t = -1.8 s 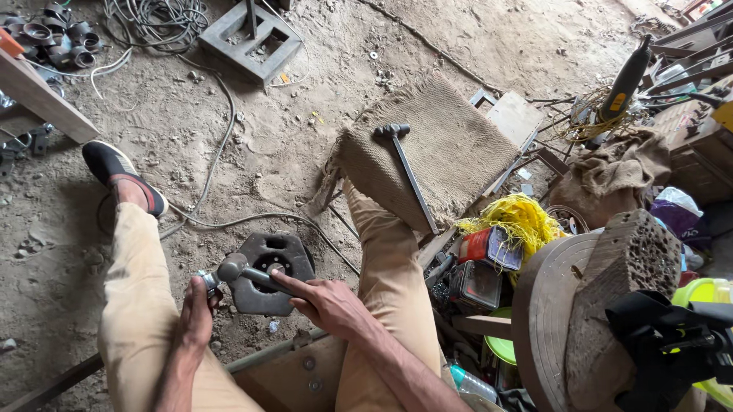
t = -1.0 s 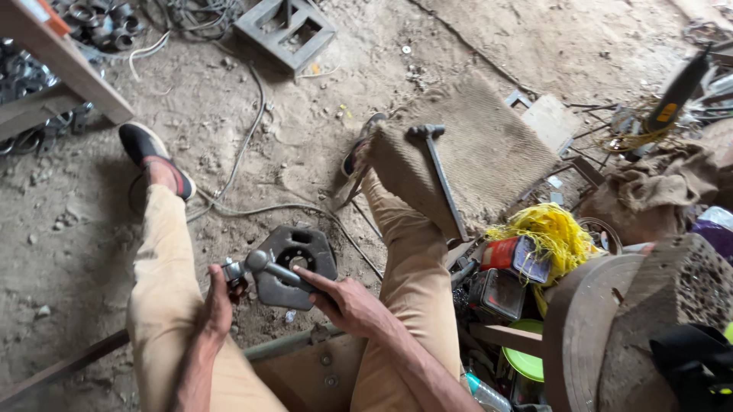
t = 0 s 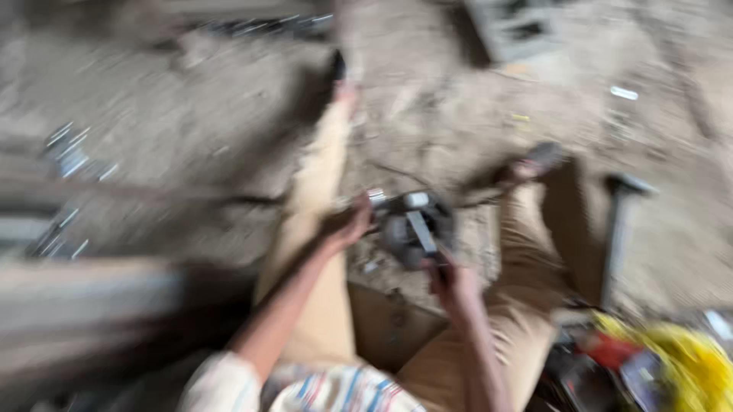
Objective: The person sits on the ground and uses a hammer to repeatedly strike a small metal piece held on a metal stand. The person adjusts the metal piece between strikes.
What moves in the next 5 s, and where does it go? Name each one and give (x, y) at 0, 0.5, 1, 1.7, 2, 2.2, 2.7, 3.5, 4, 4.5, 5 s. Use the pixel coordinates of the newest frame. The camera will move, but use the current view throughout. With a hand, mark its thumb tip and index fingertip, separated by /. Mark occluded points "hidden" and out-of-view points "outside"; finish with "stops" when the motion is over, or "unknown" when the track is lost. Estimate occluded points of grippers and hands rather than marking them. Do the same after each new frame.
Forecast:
left hand: (369, 194)/(374, 192) (370, 191)/(371, 185) (372, 191)/(373, 186) (373, 190)/(373, 186) (374, 189)/(374, 185) (373, 189)/(374, 184) (379, 188)/(380, 206) stops

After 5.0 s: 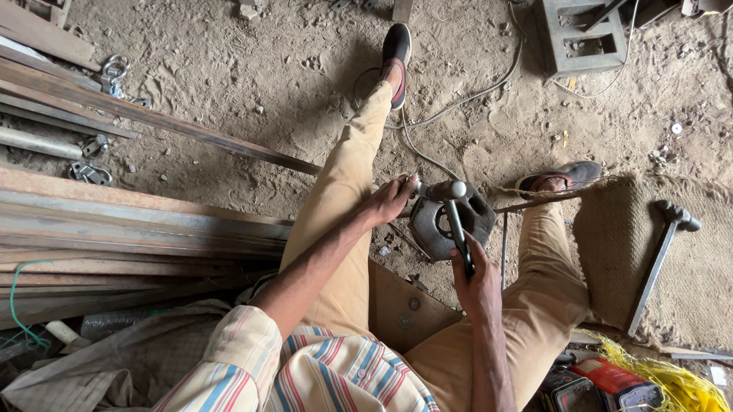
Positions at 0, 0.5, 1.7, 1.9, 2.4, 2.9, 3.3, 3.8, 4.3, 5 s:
ball-peen hammer with black grip: (455, 221) (453, 220) (453, 216) (454, 214) (448, 213) (448, 216) (451, 217) (469, 213) (466, 214) (463, 212)
small shiny metal clamp piece: (418, 187) (417, 186) (411, 181) (412, 179) (413, 180) (412, 182) (412, 185) (412, 178) (402, 178) (402, 178)
left hand: (410, 178)/(408, 195) (410, 176)/(408, 194) (400, 170)/(402, 187) (400, 168)/(402, 186) (402, 170)/(404, 185) (402, 171)/(404, 187) (402, 172)/(406, 187) (412, 166)/(413, 178) (403, 168)/(396, 182) (400, 166)/(397, 186)
right hand: (455, 249)/(464, 232) (454, 248)/(464, 230) (457, 250)/(462, 219) (458, 249)/(465, 219) (450, 247)/(457, 216) (451, 249)/(458, 219) (451, 251)/(457, 221) (470, 251)/(480, 221) stops

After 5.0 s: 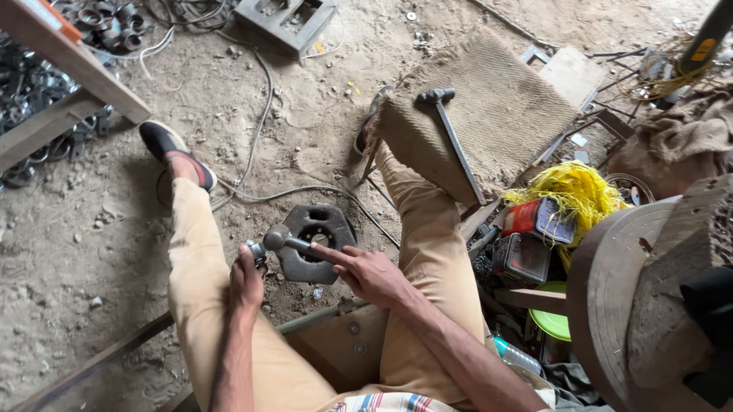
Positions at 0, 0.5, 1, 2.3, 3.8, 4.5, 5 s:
ball-peen hammer with black grip: (302, 246) (306, 250) (294, 259) (302, 252) (315, 249) (298, 257) (299, 254)
small shiny metal clamp piece: (257, 251) (271, 239) (258, 254) stops
left hand: (242, 248)/(263, 258) (259, 250)/(265, 254) (242, 253)/(261, 262) stops
right hand: (335, 268)/(316, 241) (336, 269)/(312, 251) (319, 279)/(301, 254) (328, 275)/(307, 252) (332, 273)/(319, 248) (323, 277)/(304, 254) (326, 276)/(307, 252)

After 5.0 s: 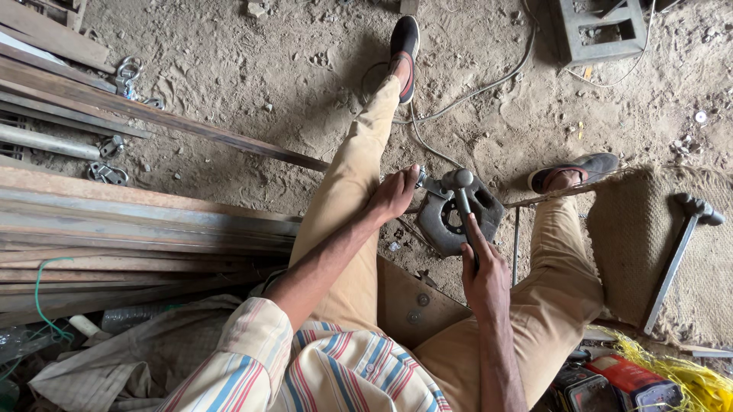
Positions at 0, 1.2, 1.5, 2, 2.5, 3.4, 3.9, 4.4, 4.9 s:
left hand: (412, 166)/(411, 189) (413, 167)/(410, 190) (414, 166)/(411, 189) (414, 166)/(411, 189) (414, 166)/(412, 188) (414, 167)/(412, 190) (414, 166)/(414, 184) (413, 177)/(413, 166) (409, 164)/(411, 184)

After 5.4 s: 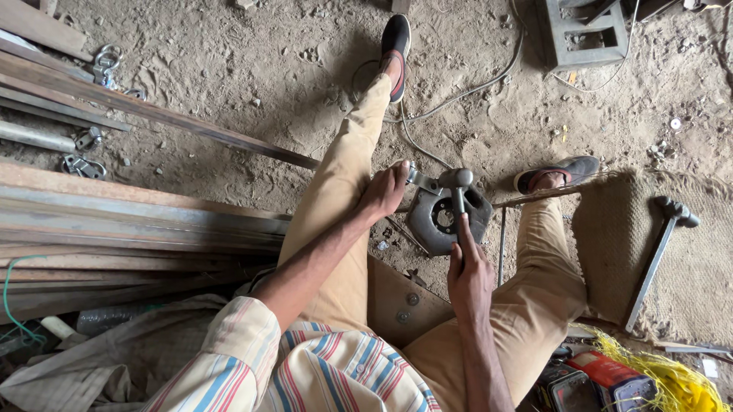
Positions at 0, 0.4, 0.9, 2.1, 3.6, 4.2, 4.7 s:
right hand: (457, 243)/(467, 213) (458, 241)/(466, 212) (454, 244)/(459, 215) (460, 247)/(466, 221) (449, 250)/(453, 219) (454, 253)/(462, 221) (453, 253)/(464, 220)

